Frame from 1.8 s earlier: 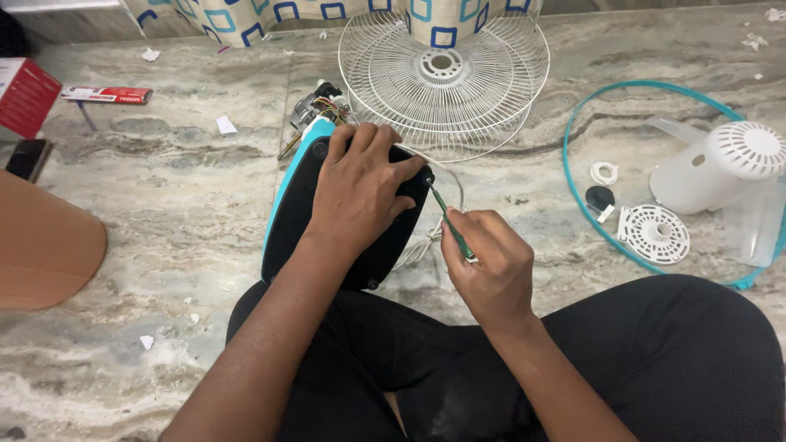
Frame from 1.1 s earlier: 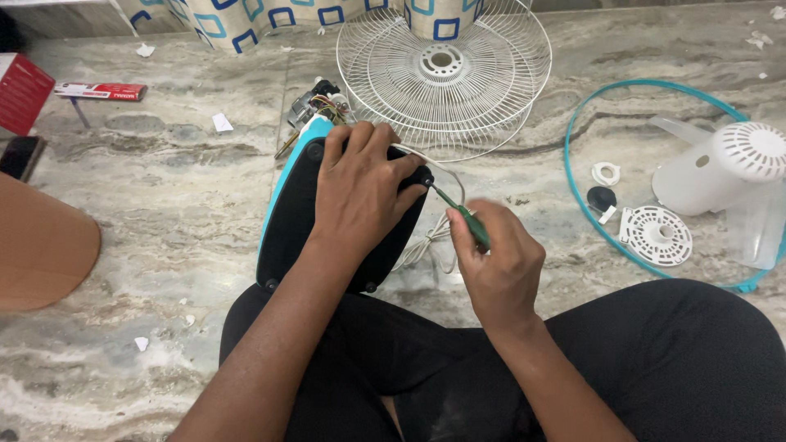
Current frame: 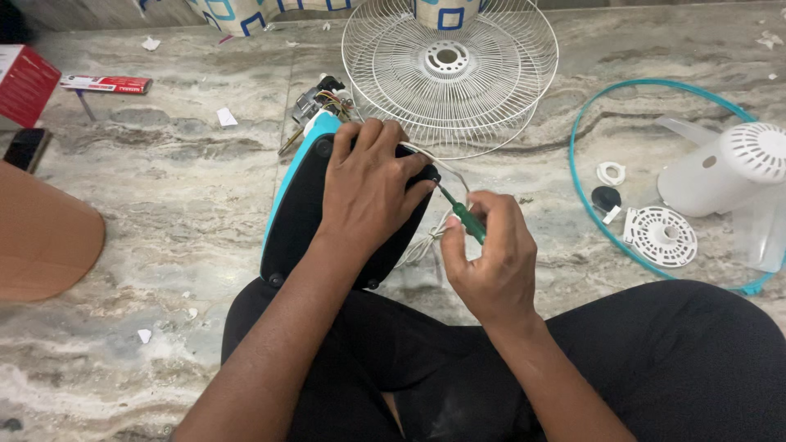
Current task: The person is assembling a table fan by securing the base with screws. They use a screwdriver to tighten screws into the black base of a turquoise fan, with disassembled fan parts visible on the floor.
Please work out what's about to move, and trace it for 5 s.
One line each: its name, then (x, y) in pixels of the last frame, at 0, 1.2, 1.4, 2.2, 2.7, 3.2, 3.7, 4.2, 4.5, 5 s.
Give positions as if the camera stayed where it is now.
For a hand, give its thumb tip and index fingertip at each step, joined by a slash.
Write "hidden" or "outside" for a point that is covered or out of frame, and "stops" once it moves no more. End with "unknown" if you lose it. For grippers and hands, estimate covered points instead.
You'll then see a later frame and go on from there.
right hand: (453, 216)/(469, 201) (452, 223)/(456, 206) (450, 219)/(459, 207) (453, 218)/(459, 205) (454, 196)/(466, 210) (458, 219)/(463, 205) (460, 212)/(473, 204) (454, 222)/(462, 211) (456, 226)/(463, 208) (459, 227)/(462, 212)

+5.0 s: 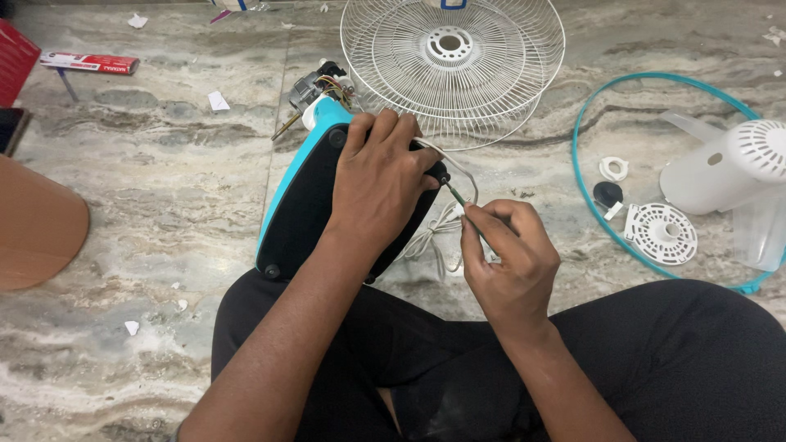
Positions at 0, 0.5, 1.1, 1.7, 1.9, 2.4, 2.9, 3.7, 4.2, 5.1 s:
right hand: (466, 219)/(469, 204) (464, 221)/(468, 205) (463, 223)/(467, 206) (469, 201)/(480, 211) (467, 217)/(477, 208) (461, 209)/(473, 217) (465, 218)/(473, 212) (465, 216)/(471, 210) (460, 205)/(463, 206) (471, 213)/(474, 210)

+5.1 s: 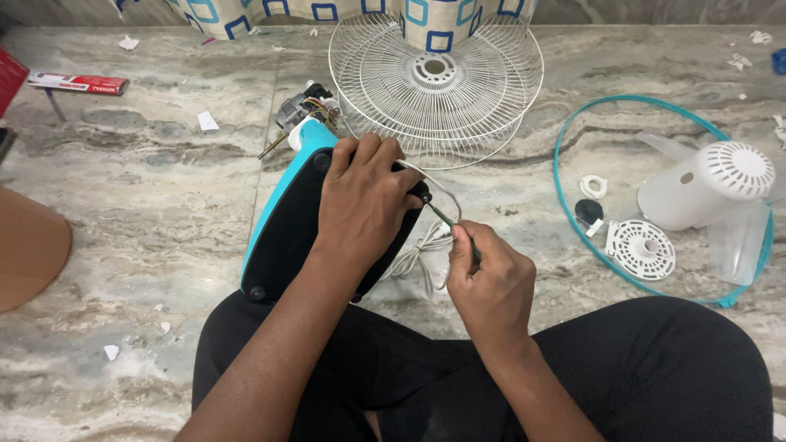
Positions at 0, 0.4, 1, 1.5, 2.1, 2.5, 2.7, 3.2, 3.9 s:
turquoise table fan body with black base: (318, 216) (318, 219) (317, 218) (318, 217) (336, 214) stops
green screwdriver: (458, 232) (454, 233) (459, 239) (476, 230) (459, 235) (468, 222) (471, 223) (471, 218) (482, 222)
left hand: (415, 202)/(414, 180) (415, 204)/(414, 179) (413, 204)/(412, 177) (412, 204)/(412, 181) (436, 215)/(431, 203) (431, 206)/(431, 200) (433, 203)/(430, 201) (430, 211)/(426, 202) (434, 205)/(429, 192)
right hand: (457, 232)/(460, 230) (450, 240)/(457, 224) (448, 227)/(435, 248) (466, 225)/(467, 209) (430, 248)/(452, 220) (439, 222)/(461, 209) (440, 219)/(460, 210) (443, 220)/(459, 208) (461, 221)/(463, 214)

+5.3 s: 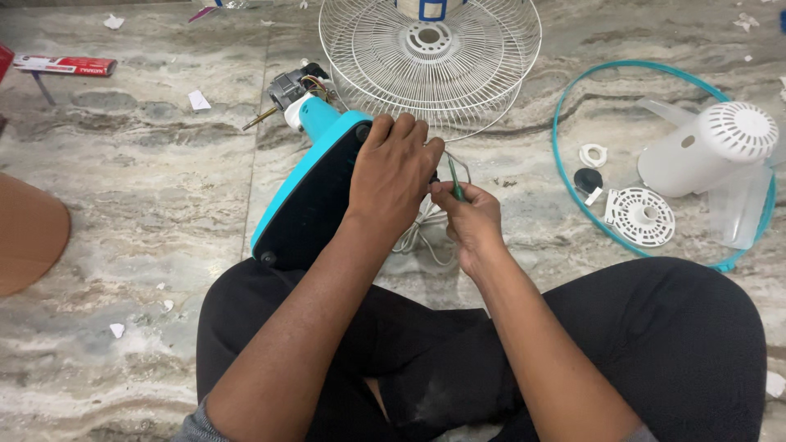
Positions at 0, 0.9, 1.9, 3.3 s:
green screwdriver: (458, 190) (463, 224) (461, 219) (465, 212)
left hand: (423, 178)/(424, 155) (419, 165)/(423, 157) (424, 178)/(422, 159) (419, 169)/(420, 172)
right hand: (435, 190)/(436, 193) (459, 225)/(462, 207) (457, 225)/(460, 206) (462, 218)/(464, 201)

